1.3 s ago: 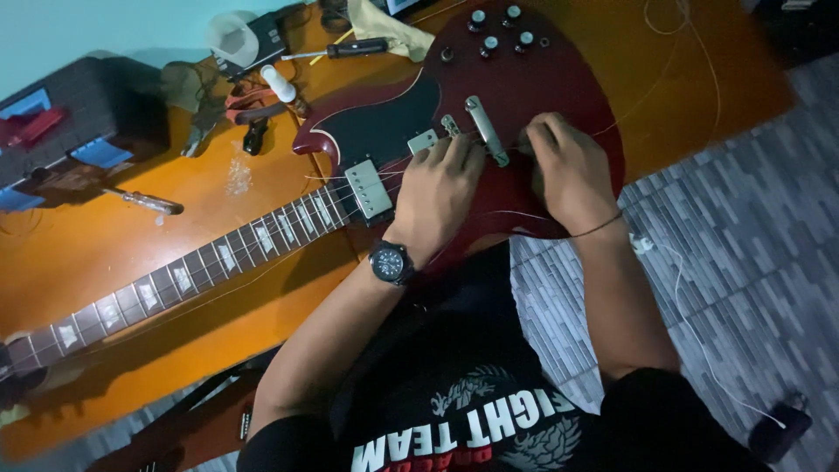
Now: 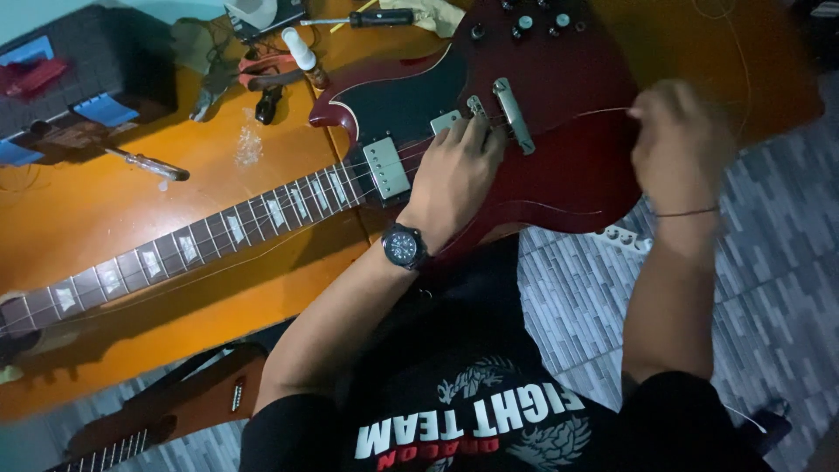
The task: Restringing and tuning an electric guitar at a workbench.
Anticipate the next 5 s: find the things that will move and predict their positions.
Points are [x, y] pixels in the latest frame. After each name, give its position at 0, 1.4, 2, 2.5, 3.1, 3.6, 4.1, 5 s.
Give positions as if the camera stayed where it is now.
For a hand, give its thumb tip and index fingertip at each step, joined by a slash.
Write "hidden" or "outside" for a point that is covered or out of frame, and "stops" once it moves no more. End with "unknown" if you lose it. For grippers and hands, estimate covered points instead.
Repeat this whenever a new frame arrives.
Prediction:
thick metal guitar string: [616, 111] [590, 120] [595, 143] [445, 262] [390, 298] [386, 309] [357, 282] [324, 285]
left hand: [489, 146]/[499, 140] [505, 139]/[523, 127] [536, 286]/[490, 192] [204, 402]/[217, 395] [312, 332]/[326, 338] [352, 328]/[370, 339] [280, 327]/[296, 330] [289, 338]/[307, 328]
right hand: [641, 118]/[641, 110] [593, 100]/[601, 117] [588, 196]/[569, 178] [771, 96]/[728, 99] [566, 139]/[609, 98] [428, 382]/[403, 297] [397, 286]/[384, 267] [370, 258]/[360, 248]

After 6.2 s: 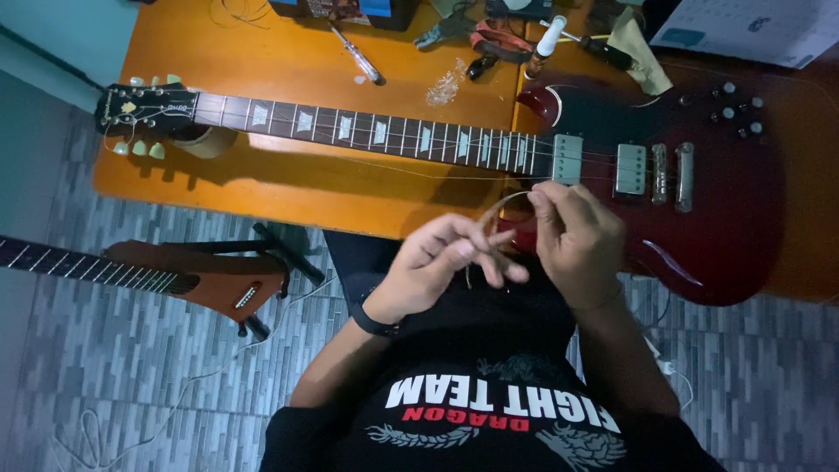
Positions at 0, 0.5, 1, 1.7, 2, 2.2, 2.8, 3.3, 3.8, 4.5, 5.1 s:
thick metal guitar string: [498, 210] [488, 215] [508, 252] [494, 233] [490, 224] [487, 228] [501, 234] [495, 223] [500, 215] [513, 221] [489, 216]
left hand: [476, 244]/[494, 245] [499, 251]/[501, 241] [483, 264]/[497, 275] [464, 217]/[481, 216] [466, 218]/[484, 215] [458, 210]/[476, 209] [472, 222]/[489, 221] [470, 210]/[482, 204] [469, 208]/[484, 203] [485, 211]/[500, 207] [461, 199]/[475, 197]
right hand: [535, 196]/[532, 190] [493, 268]/[503, 271] [520, 216]/[514, 217] [511, 263]/[500, 190] [499, 247]/[496, 240] [523, 260]/[512, 246] [535, 222]/[525, 225] [515, 225]/[513, 212] [514, 223]/[528, 192] [531, 213]/[532, 208] [489, 256]/[501, 223]

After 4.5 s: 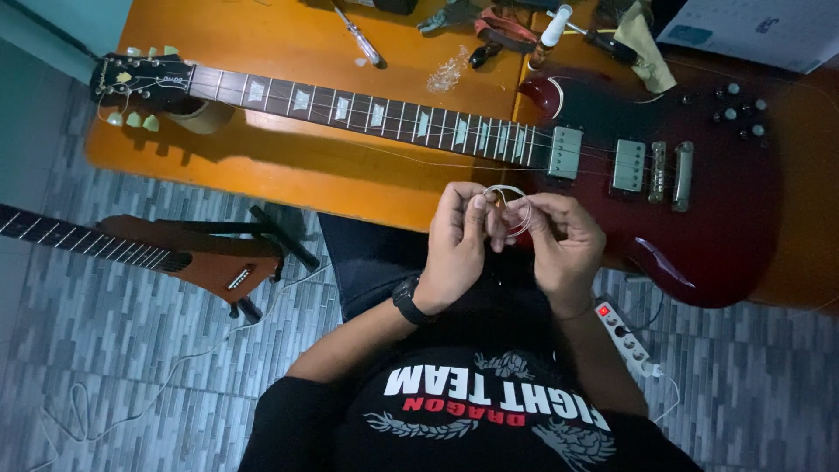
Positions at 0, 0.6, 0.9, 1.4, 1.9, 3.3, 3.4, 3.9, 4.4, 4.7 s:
thick metal guitar string: [506, 210] [483, 204] [485, 211] [493, 215] [490, 213] [460, 212] [450, 205] [481, 216] [478, 217] [465, 210]
left hand: [479, 198]/[494, 194] [455, 186]/[470, 184] [457, 191]/[471, 187] [467, 206]/[481, 204] [466, 202]/[479, 206] [462, 216]/[448, 226] [447, 201]/[422, 222] [471, 232]/[476, 221] [461, 238]/[465, 228] [451, 210]/[453, 203]
right hand: [525, 202]/[526, 197] [481, 244]/[494, 212] [492, 241]/[490, 224] [497, 230]/[504, 209] [512, 221]/[494, 211] [497, 222]/[478, 221] [480, 227]/[464, 224] [514, 206]/[502, 202] [498, 207]/[491, 204] [470, 231]/[478, 205]

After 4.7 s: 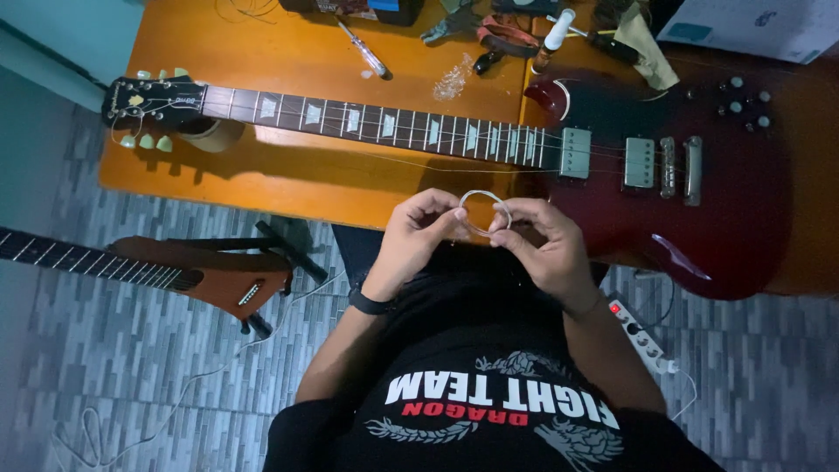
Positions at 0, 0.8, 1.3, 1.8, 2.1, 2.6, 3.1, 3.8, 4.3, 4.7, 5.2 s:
thick metal guitar string: [484, 214] [481, 254] [480, 280] [454, 236] [489, 223] [466, 160] outside hidden hidden hidden outside
left hand: [470, 214]/[471, 207] [466, 286]/[494, 267] [499, 322]/[490, 312] [458, 238]/[442, 243] [482, 245]/[485, 236] [460, 188]/[454, 178] [398, 182]/[399, 183] [202, 164]/[198, 160] [75, 135]/[64, 130] [150, 129]/[139, 111] [164, 146]/[149, 150]
right hand: [490, 234]/[497, 208] [491, 234]/[492, 231] [486, 242]/[475, 253] [477, 249]/[476, 243] [512, 219]/[503, 217] [493, 174]/[486, 164] outside [284, 58]/[295, 56] [178, 96]/[179, 88] [168, 83]/[184, 73] outside

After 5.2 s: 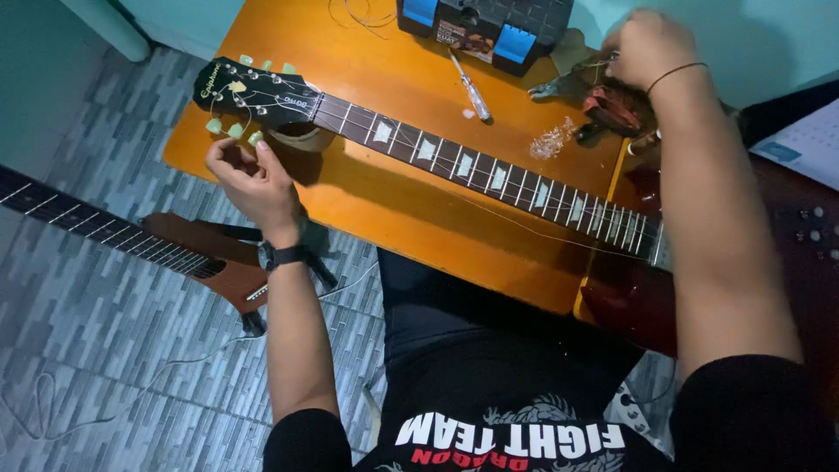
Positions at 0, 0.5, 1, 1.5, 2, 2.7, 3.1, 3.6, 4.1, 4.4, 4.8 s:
thick metal guitar string: [596, 63] [617, 41] outside outside outside stops
red plastic string winder: outside outside outside outside outside outside [437, 45] [407, 85] [426, 98] stops
thin metal guitar string: hidden hidden hidden hidden hidden hidden hidden hidden [266, 99] [277, 98] [244, 111]
left hand: [256, 145]/[239, 145] [259, 145]/[250, 146] [259, 144]/[255, 150] [256, 144]/[252, 148] [253, 144]/[252, 144] [256, 142]/[255, 148] [257, 141]/[254, 146] [257, 133]/[247, 126] [206, 123]/[228, 136] [203, 128]/[223, 127] [219, 123]/[231, 127]
right hand: [609, 67]/[605, 51] [633, 27]/[628, 27] outside outside outside outside [435, 65]/[444, 53] [406, 79]/[413, 55] [264, 88]/[277, 87] [270, 69]/[266, 62] [274, 90]/[271, 95]

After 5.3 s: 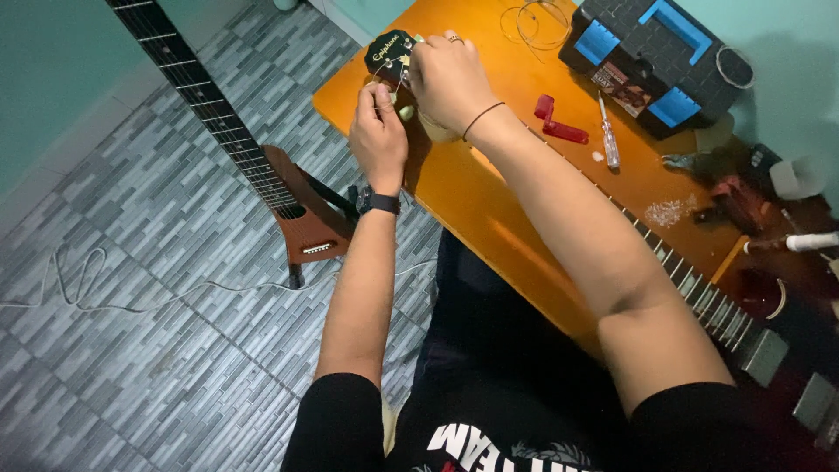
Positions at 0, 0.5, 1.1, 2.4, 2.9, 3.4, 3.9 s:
thin metal guitar string: [396, 76] [503, 120] [809, 241] outside outside [804, 384] [720, 358]
left hand: [382, 91]/[387, 94] [389, 95]/[387, 79] [702, 338]/[723, 330] [647, 197]/[607, 225] [686, 203]/[673, 201] [718, 224]/[717, 221] [640, 376]/[608, 382]
right hand: [423, 71]/[421, 81] [453, 24]/[454, 24] outside outside outside [833, 459]/[834, 451] [709, 440]/[713, 424]

